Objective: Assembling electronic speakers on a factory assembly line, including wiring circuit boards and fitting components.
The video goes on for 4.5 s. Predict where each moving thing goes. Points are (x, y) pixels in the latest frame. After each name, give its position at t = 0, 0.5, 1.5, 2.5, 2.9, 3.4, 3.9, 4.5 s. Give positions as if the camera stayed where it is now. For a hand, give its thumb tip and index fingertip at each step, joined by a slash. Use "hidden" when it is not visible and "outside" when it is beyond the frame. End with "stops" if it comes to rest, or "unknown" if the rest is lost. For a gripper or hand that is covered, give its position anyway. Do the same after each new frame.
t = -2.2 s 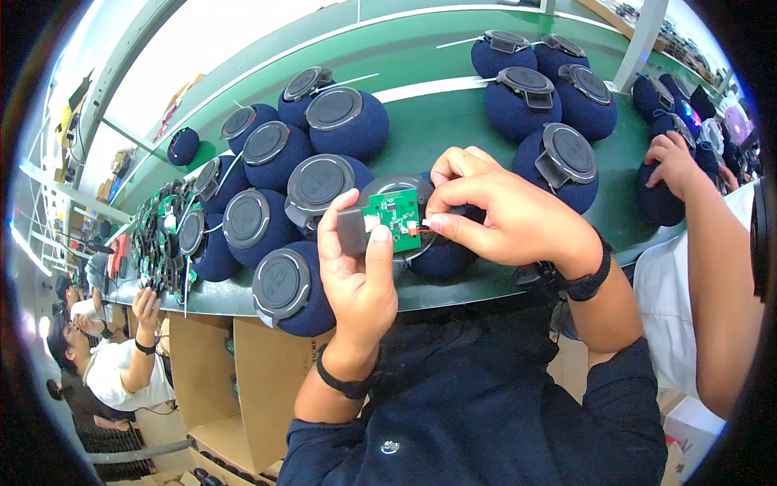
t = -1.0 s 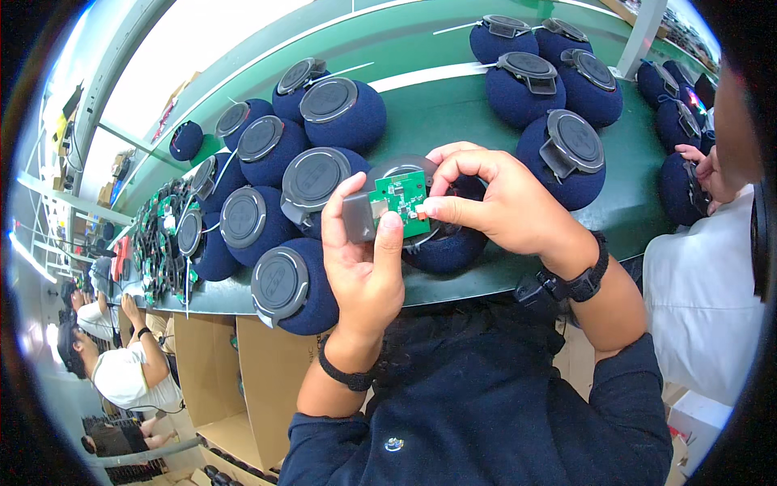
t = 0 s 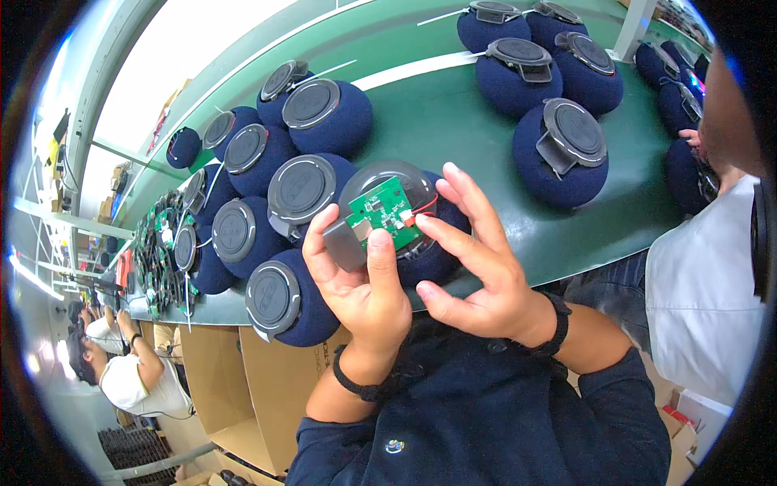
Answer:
navy fabric round speaker body: (425, 231) (417, 230) (408, 235) (450, 237) (447, 236) (442, 238) (440, 239) (456, 258)
black speaker cap with green circuit board: (384, 214) (385, 216) (390, 220) (440, 226) (435, 223) (433, 227) (430, 229) (440, 253)
left hand: (379, 235)/(327, 205) (382, 244)/(323, 211) (421, 267)/(342, 212) (352, 327)/(250, 320) (360, 319)/(255, 310) (358, 329)/(251, 319) (350, 336)/(246, 319) (389, 394)/(359, 380)
right hand: (421, 288)/(413, 223) (424, 286)/(420, 214) (430, 265)/(418, 205) (462, 295)/(510, 174) (454, 291)/(497, 177) (449, 295)/(493, 184) (445, 298)/(491, 190) (453, 319)/(493, 213)

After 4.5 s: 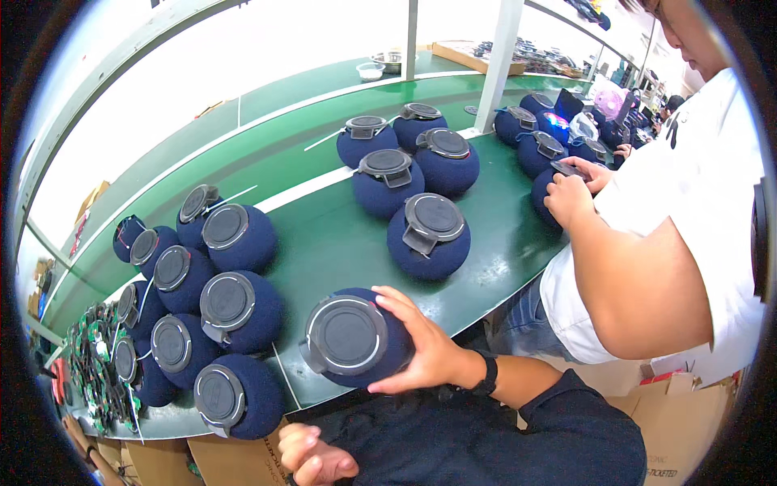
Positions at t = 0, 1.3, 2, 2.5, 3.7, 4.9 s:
navy fabric round speaker body: (361, 338) (493, 213) stops
black speaker cap with green circuit board: (346, 334) (500, 196) stops
navy round speaker with black cap: (239, 396) (239, 396) (239, 396) (239, 396) (163, 445) (145, 424)
left hand: (346, 465)/(315, 456) (392, 400)/(382, 378) (403, 395)/(393, 375) (343, 466)/(304, 463) (181, 446)/(149, 463) (151, 474)/(133, 471)
right hand: (377, 390)/(382, 297) (502, 254)/(541, 228) (490, 285)/(502, 256) (400, 350)/(383, 318) (409, 344)/(391, 316) (400, 352)/(388, 321)

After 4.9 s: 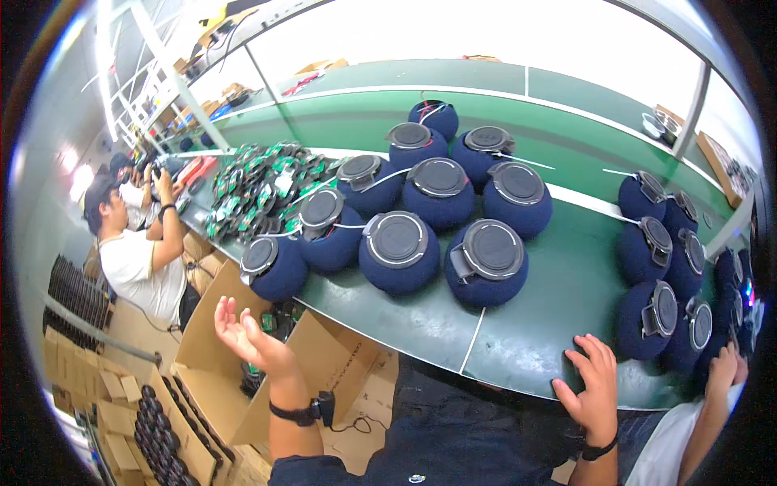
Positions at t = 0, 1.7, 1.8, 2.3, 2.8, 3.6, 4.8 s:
navy fabric round speaker body: (433, 120) (517, 80) (528, 93) (566, 352) (579, 321) stops
left hand: (245, 313)/(223, 295) (497, 103)/(501, 72) (509, 119)/(512, 85) (527, 375)/(556, 360) (510, 375)/(519, 359) (470, 346)/(442, 348) (424, 148)/(416, 119)
right hand: (557, 387)/(572, 357) (551, 386)/(567, 357) (551, 386)/(568, 356) (607, 376)/(616, 327) (596, 391)/(636, 316) (460, 175)/(460, 145) (487, 190)/(510, 145)

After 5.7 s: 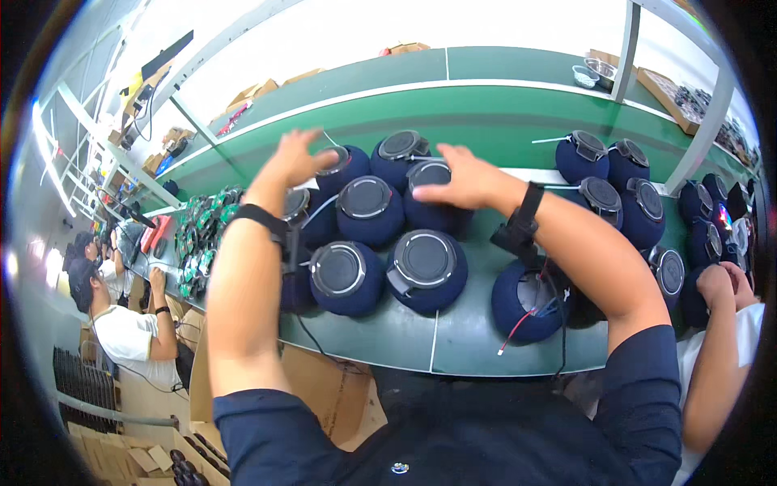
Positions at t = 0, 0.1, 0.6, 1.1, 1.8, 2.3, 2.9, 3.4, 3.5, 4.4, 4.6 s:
navy fabric round speaker body: (532, 300) (532, 300) (532, 300) (533, 297) (521, 296) (519, 295) (516, 308) (510, 309) (510, 309) (501, 317) (501, 317)
black speaker cap with green circuit board: hidden hidden hidden hidden (154, 230) (131, 351) (369, 350) (404, 340) (417, 336) (439, 323) (442, 320)
left hand: (333, 159)/(316, 131) (298, 141)/(289, 114) (200, 264)/(192, 267) (212, 260)/(200, 267) (149, 236)/(144, 228) (153, 364)/(111, 316) (354, 358)/(342, 314) (394, 346)/(363, 303) (406, 341)/(380, 299) (431, 331)/(403, 296) (433, 327)/(406, 291)
right hand: (419, 196)/(445, 147) (428, 169)/(453, 121) (550, 301)/(547, 259) (542, 334)/(563, 296) (526, 338)/(555, 294) (521, 342)/(546, 288) (526, 353)/(547, 301) (515, 360)/(541, 320) (515, 359)/(537, 322) (504, 341)/(502, 330) (500, 332)/(499, 322)

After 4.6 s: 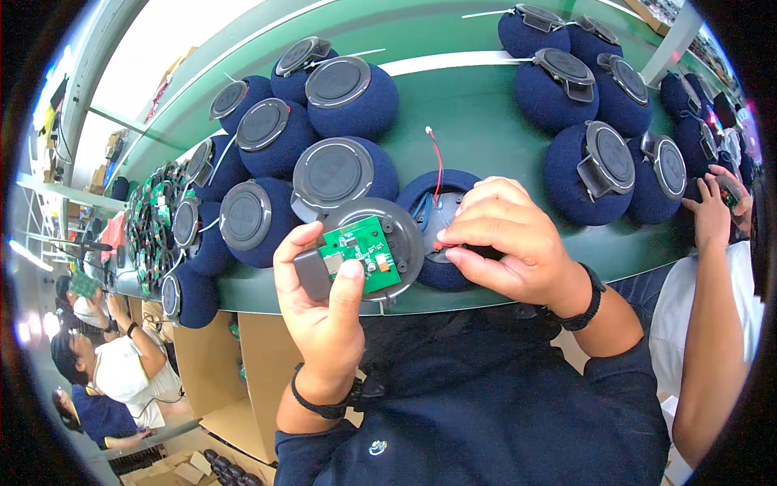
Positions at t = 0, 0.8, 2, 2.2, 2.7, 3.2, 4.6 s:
black speaker cap with green circuit board: (367, 253) (392, 234) (406, 225) (406, 226) (415, 231) (423, 236) (394, 249)
left hand: (355, 265)/(313, 224) (384, 259)/(328, 214) (402, 250)/(348, 206) (404, 252)/(348, 210) (408, 254)/(352, 213) (419, 265)/(365, 224) (380, 277)/(341, 241)
right hand: (452, 257)/(446, 244) (452, 253)/(453, 244) (452, 249)/(453, 238) (452, 253)/(455, 239) (451, 249)/(457, 190) (455, 258)/(456, 199) (454, 182)/(438, 182)

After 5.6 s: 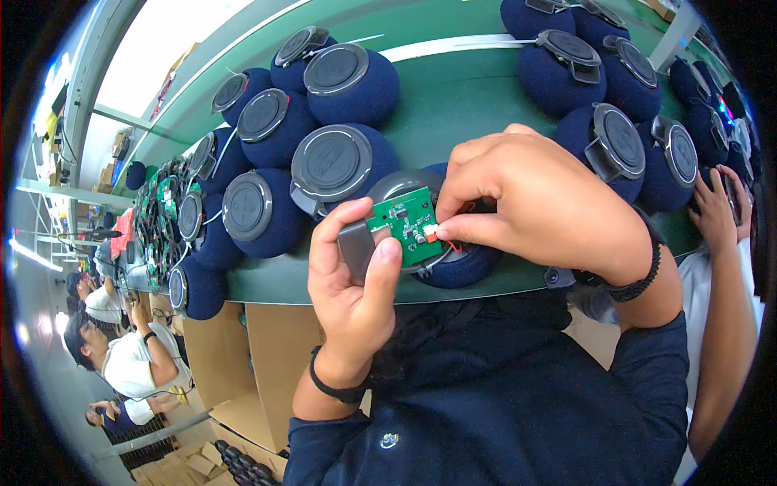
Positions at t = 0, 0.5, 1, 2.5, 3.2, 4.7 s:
black speaker cap with green circuit board: (404, 222) (409, 220) (416, 223) (403, 228) (405, 226) (450, 209)
left hand: (389, 246)/(360, 201) (394, 243)/(366, 195) (402, 247)/(368, 199) (372, 254)/(344, 207) (384, 259)/(343, 214) (430, 284)/(369, 233)
right hand: (454, 230)/(458, 216) (453, 230)/(464, 211) (454, 238)/(477, 211) (469, 252)/(452, 235) (463, 278)/(441, 235) (475, 269)/(464, 189)

